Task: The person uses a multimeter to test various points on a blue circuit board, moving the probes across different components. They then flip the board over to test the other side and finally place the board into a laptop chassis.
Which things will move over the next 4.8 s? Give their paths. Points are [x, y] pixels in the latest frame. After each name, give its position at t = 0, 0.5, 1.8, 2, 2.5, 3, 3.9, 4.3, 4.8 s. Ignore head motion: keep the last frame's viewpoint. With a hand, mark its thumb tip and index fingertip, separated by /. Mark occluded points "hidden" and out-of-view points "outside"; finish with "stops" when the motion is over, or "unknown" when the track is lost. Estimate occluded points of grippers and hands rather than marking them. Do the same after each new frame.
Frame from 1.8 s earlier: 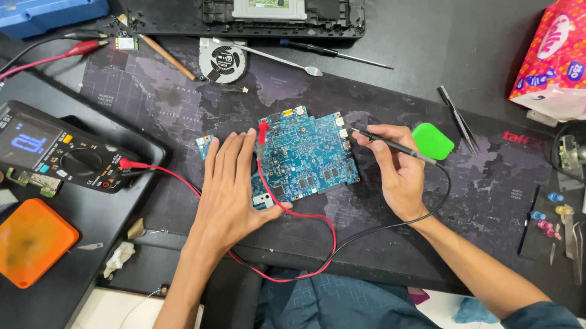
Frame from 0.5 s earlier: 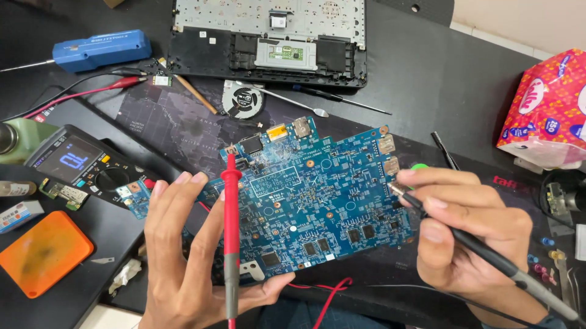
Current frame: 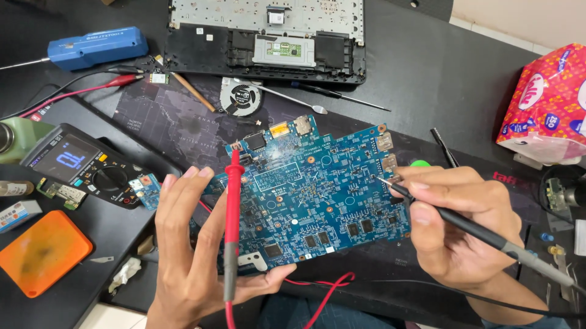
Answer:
blue circuit board: [309, 196] [304, 194] [300, 188] stops
red multimeter probe with lead: [233, 215] [231, 213] [236, 198] [241, 198] [233, 197] [237, 199] [240, 196] [233, 198] [233, 199]
black multimeter probe with lead: [472, 228] [466, 224] [456, 206] [456, 202] [456, 207] [460, 207] [453, 201] [459, 210] [457, 208]
left hand: [291, 260]/[226, 192] [287, 256]/[222, 193] [289, 253]/[228, 187] [288, 254]/[227, 184] [288, 248]/[228, 182] [290, 241]/[230, 183] [288, 249]/[228, 181] [290, 243]/[231, 180] [290, 242]/[232, 180]
right hand: [419, 201]/[428, 185] [412, 196]/[425, 182] [408, 188]/[414, 170] [411, 185]/[417, 171] [413, 189]/[419, 173] [415, 185]/[427, 172] [411, 182]/[420, 172] [416, 189]/[422, 175] [415, 187]/[425, 178]

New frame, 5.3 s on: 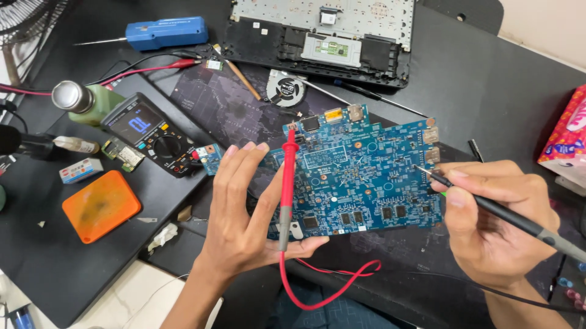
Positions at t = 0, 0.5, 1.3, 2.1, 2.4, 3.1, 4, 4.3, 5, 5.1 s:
blue circuit board: [346, 177] [342, 178] [337, 175] [334, 171] [343, 169] [379, 231] [348, 187] [348, 189] stops
red multimeter probe with lead: [287, 181] [288, 180] [299, 176] [308, 171] [270, 162] [284, 189] [217, 210] [229, 208] [259, 197] [284, 219]
black multimeter probe with lead: [502, 212] [490, 209] [476, 199] [466, 193] [563, 189] hidden [355, 207] [355, 208] [357, 211] [358, 215]
left hand: [325, 233]/[283, 164] [323, 234]/[281, 166] [323, 228]/[286, 163] [321, 227]/[287, 160] [321, 236]/[259, 159] [290, 195]/[304, 170] [243, 204]/[249, 184] [254, 199]/[255, 180] [277, 192]/[270, 159] [295, 198]/[289, 157]
right hand: [455, 188]/[465, 182] [444, 183]/[458, 175] [430, 175]/[441, 166] [423, 168]/[433, 163] [521, 152]/[501, 132] [396, 216]/[426, 146] [337, 231]/[351, 182] [340, 233]/[350, 185] [338, 237]/[352, 188] [337, 240]/[352, 191]

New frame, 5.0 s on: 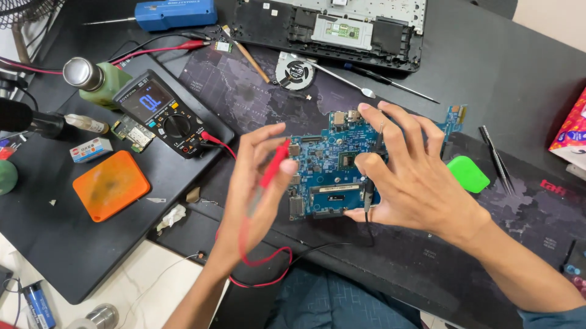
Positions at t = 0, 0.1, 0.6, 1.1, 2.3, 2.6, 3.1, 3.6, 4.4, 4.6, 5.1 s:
blue circuit board: [359, 164] [358, 167] [364, 164] [363, 166] [362, 167] [363, 167] [362, 166] [362, 167] [340, 161] [338, 160] [323, 156]
red multimeter probe with lead: [273, 167] [297, 190] [252, 185] [233, 208] [283, 226] [284, 227] [288, 222] [284, 221] [213, 219] [211, 219] [196, 220]
black multimeter probe with lead: [368, 186] [369, 189] [501, 198] [466, 206] [416, 200] [417, 200] [416, 200] [417, 203] [562, 207] [546, 201] [541, 192]
left hand: [291, 162]/[285, 130] [308, 168]/[303, 130] [283, 143]/[310, 145] [295, 166]/[304, 148] [308, 176]/[318, 169] [309, 177]/[321, 170] [309, 175]/[323, 174] [308, 173]/[321, 170] [260, 161]/[277, 149] [257, 160]/[265, 142] [245, 158]/[248, 136]
right hand: [348, 211]/[365, 162] [347, 214]/[364, 164] [478, 257]/[447, 200] [410, 193]/[415, 170] [380, 185]/[393, 172] [380, 185]/[393, 174] [378, 182]/[393, 172] [381, 181]/[398, 172] [545, 203]/[561, 183] [525, 180]/[545, 166] [497, 169]/[524, 162]

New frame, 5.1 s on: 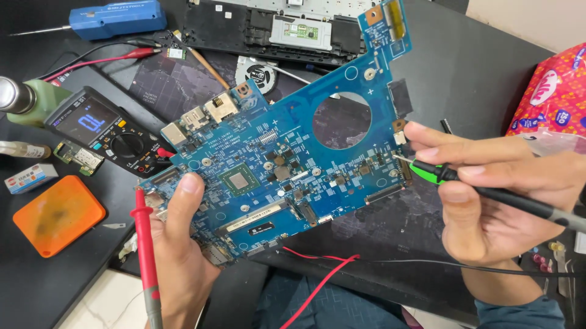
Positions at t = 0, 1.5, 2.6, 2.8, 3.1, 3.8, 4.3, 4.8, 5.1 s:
blue circuit board: [284, 166] [294, 157] [287, 150] [287, 149] [289, 149] [302, 148] [300, 165] stops
red multimeter probe with lead: [146, 254] [183, 232] [179, 214] [185, 211] [185, 209] [229, 166] [258, 136] [275, 156] [375, 162]
black multimeter probe with lead: [494, 194] [452, 204] [458, 197] [452, 188] [460, 185] [422, 181] [377, 216] [376, 291] [376, 291]
left hand: [197, 179]/[202, 151] [206, 173]/[215, 157] [204, 163]/[221, 146] [208, 163]/[225, 146] [210, 164]/[226, 147] [246, 148]/[255, 147] [262, 151]/[268, 148] [269, 159]/[273, 150] [270, 158]/[274, 150]
right hand: [452, 173]/[477, 163] [403, 175]/[421, 167] [399, 171]/[425, 160] [394, 165]/[419, 153] [397, 163]/[422, 150] [377, 161]/[389, 156] [390, 201]/[387, 184] [312, 167]/[310, 156] [425, 172]/[414, 172]

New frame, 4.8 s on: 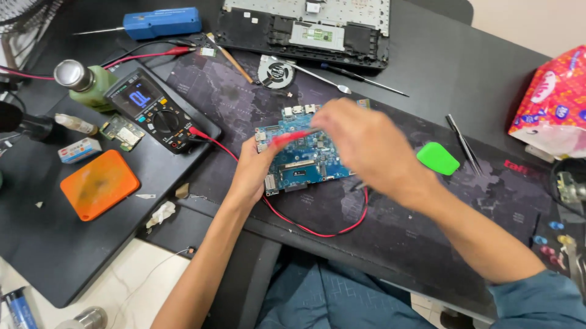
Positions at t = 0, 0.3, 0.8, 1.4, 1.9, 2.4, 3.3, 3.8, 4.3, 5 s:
red multimeter probe with lead: [291, 137] [382, 150] [384, 206] [384, 206] [384, 206] [384, 206] [384, 206] [384, 206] [384, 206] [383, 192]
left hand: [286, 139]/[290, 133] [286, 139]/[290, 134] [279, 135]/[262, 108] [107, 107]/[90, 89] [121, 104]/[101, 86] [123, 104]/[104, 87] [129, 104]/[113, 88] [169, 126]/[118, 93] [417, 220]/[406, 165] [377, 206]/[390, 176]
right hand: [323, 130]/[321, 122] [424, 146]/[415, 148] [389, 159]/[380, 152] [152, 135]/[162, 122] [153, 131]/[150, 118] [161, 132]/[154, 120] [203, 156]/[193, 151] unknown

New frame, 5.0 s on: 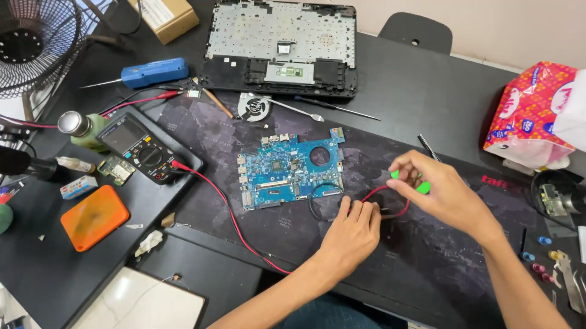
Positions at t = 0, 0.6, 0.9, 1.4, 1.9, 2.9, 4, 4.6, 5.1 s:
red multimeter probe with lead: [377, 216] [344, 212] [308, 196] [254, 211] [297, 251] [282, 228] [264, 198] [218, 161] [174, 88]
black multimeter probe with lead: hidden [347, 203] [313, 206] [253, 215] [288, 242] [291, 221] [280, 199] [204, 169] [163, 89]
left hand: [363, 230]/[372, 200] [351, 220]/[355, 206] [311, 200]/[313, 186] [247, 211]/[255, 194] [274, 250]/[286, 237] [263, 225]/[268, 199] [248, 203]/[253, 183] [181, 230]/[236, 216] [77, 177]/[98, 168]
right hand: [392, 185]/[396, 171] [393, 176]/[353, 204] [355, 224]/[345, 231] [320, 237]/[305, 230] [288, 234]/[271, 219] [275, 227]/[267, 212] [284, 210]/[269, 191] [207, 182]/[206, 171] [155, 105]/[145, 90]

